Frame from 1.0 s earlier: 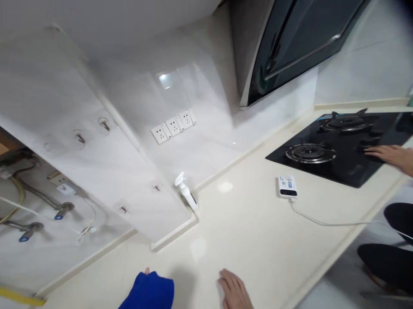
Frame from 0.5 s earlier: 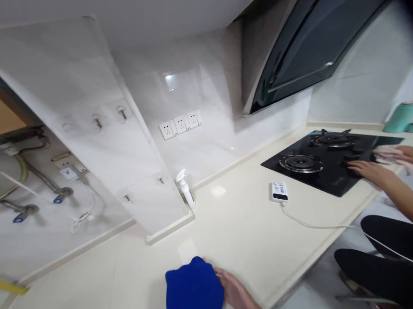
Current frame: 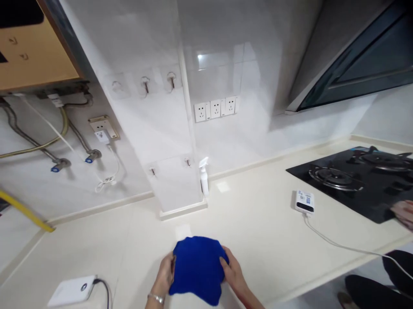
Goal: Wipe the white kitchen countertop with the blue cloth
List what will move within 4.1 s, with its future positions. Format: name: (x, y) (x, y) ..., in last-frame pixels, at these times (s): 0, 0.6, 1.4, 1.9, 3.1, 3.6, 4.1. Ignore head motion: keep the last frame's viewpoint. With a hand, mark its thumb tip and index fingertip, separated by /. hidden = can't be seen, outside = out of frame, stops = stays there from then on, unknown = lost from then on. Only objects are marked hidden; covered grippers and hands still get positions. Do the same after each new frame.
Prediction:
blue cloth: (197, 268) (206, 256) (213, 272) (209, 227) (246, 248) (203, 252) (172, 239)
right hand: (221, 255)/(219, 247) (227, 239)/(226, 232) (215, 267)/(207, 251) (203, 223)/(210, 214) (244, 252)/(238, 237) (204, 249)/(198, 238) (170, 240)/(169, 228)

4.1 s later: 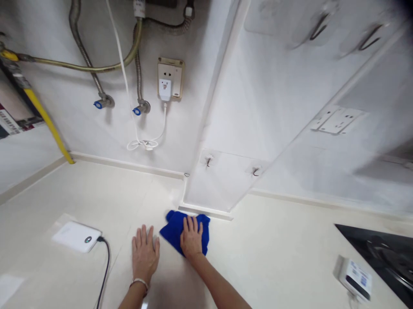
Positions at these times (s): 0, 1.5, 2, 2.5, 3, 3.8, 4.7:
blue cloth: (185, 233) (167, 300) outside (232, 248) (176, 241) (241, 266) (163, 196)
left hand: (157, 241)/(152, 228) (161, 241)/(153, 227) (156, 241)/(154, 226) (154, 241)/(149, 225) (150, 238)/(149, 225) (149, 240)/(149, 226) (145, 244)/(143, 225)
right hand: (182, 233)/(184, 219) outside/(155, 280) outside/(266, 301) (231, 248)/(232, 234) (170, 247)/(172, 228) (239, 263)/(242, 249) (163, 194)/(164, 185)

